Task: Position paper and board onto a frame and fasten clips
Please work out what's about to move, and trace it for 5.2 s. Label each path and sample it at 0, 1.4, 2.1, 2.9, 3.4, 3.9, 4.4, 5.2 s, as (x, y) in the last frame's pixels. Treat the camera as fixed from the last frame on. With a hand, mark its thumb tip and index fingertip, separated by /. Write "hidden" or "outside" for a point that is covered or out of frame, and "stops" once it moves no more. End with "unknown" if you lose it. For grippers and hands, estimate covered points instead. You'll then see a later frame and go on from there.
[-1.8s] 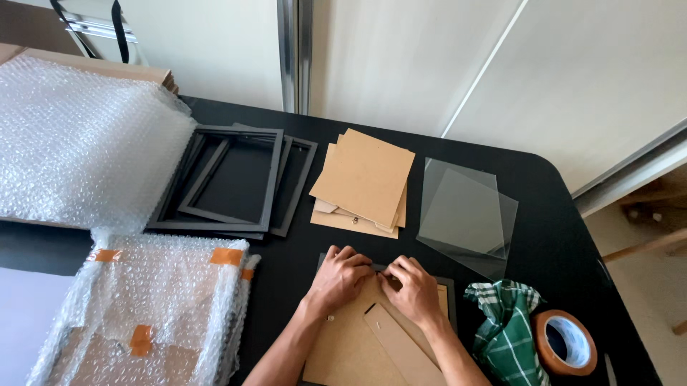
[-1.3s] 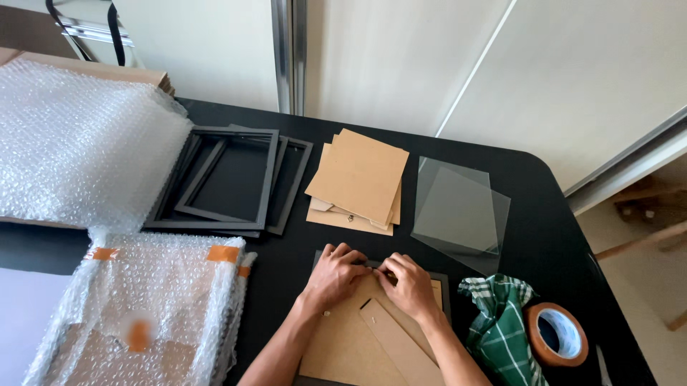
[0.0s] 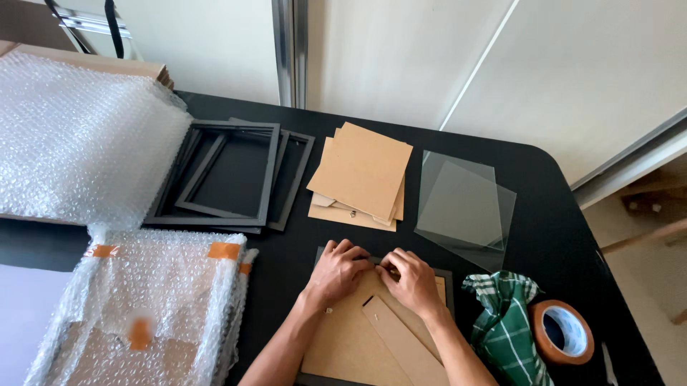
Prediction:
black picture frame with backing board and cartoon print: (375, 324) (378, 328) (352, 331) (364, 330) (369, 329) stops
thin tool with orange handle: hidden hidden (435, 300) (431, 280) (421, 262) stops
left hand: (363, 272)/(367, 271) (378, 286)/(372, 267) (331, 292)/(321, 278) (338, 310)/(302, 299) (352, 275)/(328, 273) (363, 263)/(363, 257) (365, 258)/(369, 246) (362, 262)/(374, 258)
right hand: (379, 270)/(384, 271) (421, 307)/(431, 303) (397, 285)/(401, 282) (398, 265)/(399, 266) (385, 254)/(387, 255) (383, 257)/(385, 254) (382, 254)/(382, 251) (389, 255)/(387, 250)

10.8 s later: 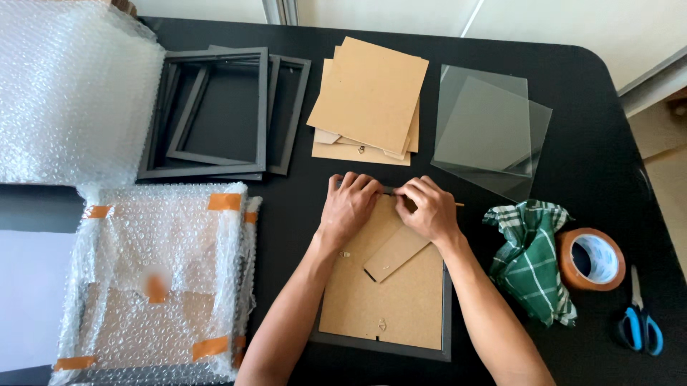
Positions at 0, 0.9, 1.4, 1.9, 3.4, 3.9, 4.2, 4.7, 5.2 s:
black picture frame with backing board and cartoon print: (386, 269) (385, 269) (385, 269) (385, 270) (392, 257) stops
thin tool with orange handle: (432, 199) (432, 202) (431, 204) (432, 203) (459, 214) (440, 206) (438, 203) stops
left hand: (376, 197)/(376, 195) (376, 197)/(376, 195) (377, 196)/(377, 195) (377, 195)/(376, 194) (320, 251)/(317, 248) (379, 216)/(380, 205) (385, 213)/(386, 201) (390, 204)/(391, 196) (391, 204)/(390, 195)
right hand: (400, 196)/(399, 196) (401, 197)/(401, 199) (400, 198)/(400, 200) (399, 199)/(399, 200) (421, 207)/(418, 194) (408, 197)/(406, 191) (404, 195)/(403, 193) (401, 198)/(401, 194) (396, 199)/(400, 193)

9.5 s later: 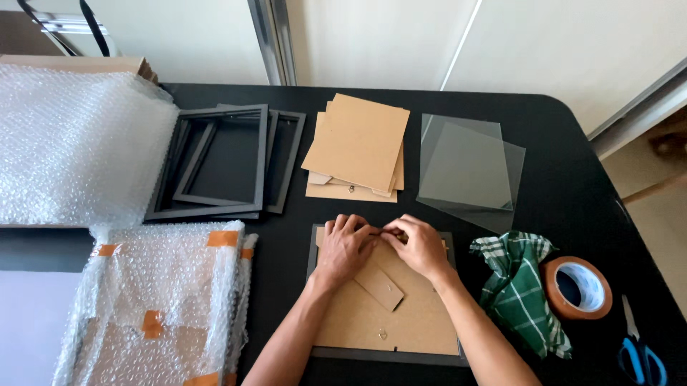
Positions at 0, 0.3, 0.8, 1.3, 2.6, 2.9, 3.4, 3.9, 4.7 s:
black picture frame with backing board and cartoon print: (385, 292) (384, 290) (384, 291) (384, 292) (385, 291) (385, 292) (384, 291) (383, 288) (427, 284)
thin tool with orange handle: (419, 240) (419, 240) (422, 243) (422, 244) (452, 238) (484, 257) hidden hidden hidden
left hand: (375, 247)/(375, 237) (373, 249)/(374, 233) (373, 248)/(373, 234) (375, 249)/(374, 235) (373, 248)/(374, 238) (362, 253)/(367, 241) (322, 279)/(307, 265) (321, 280)/(300, 263) (339, 243)/(325, 225)
right hand: (384, 236)/(386, 234) (387, 234)/(390, 234) (389, 238)/(391, 236) (390, 241)/(394, 241) (431, 231)/(429, 224) (469, 242)/(472, 234) (447, 256)/(457, 252) (436, 254)/(453, 247) (523, 283)/(539, 264)

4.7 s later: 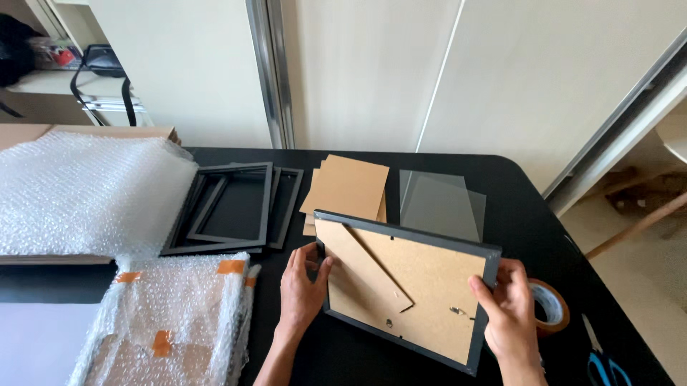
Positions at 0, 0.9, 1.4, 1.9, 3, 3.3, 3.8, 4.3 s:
black picture frame with backing board and cartoon print: (401, 289) (372, 314) (369, 318) (365, 318) (381, 313) (433, 285) (512, 294) (514, 292)
left hand: (330, 260)/(318, 248) (320, 266)/(332, 267) (323, 271)/(311, 281) (317, 274)/(307, 284) (326, 270)/(324, 270) (379, 246)/(374, 248) (465, 258)/(445, 250) (463, 257)/(450, 255)
right hand: (473, 280)/(485, 266) outside outside (376, 348)/(385, 323) (424, 309)/(432, 292) (473, 310)/(492, 289) (575, 318)/(587, 309) (573, 315)/(583, 312)

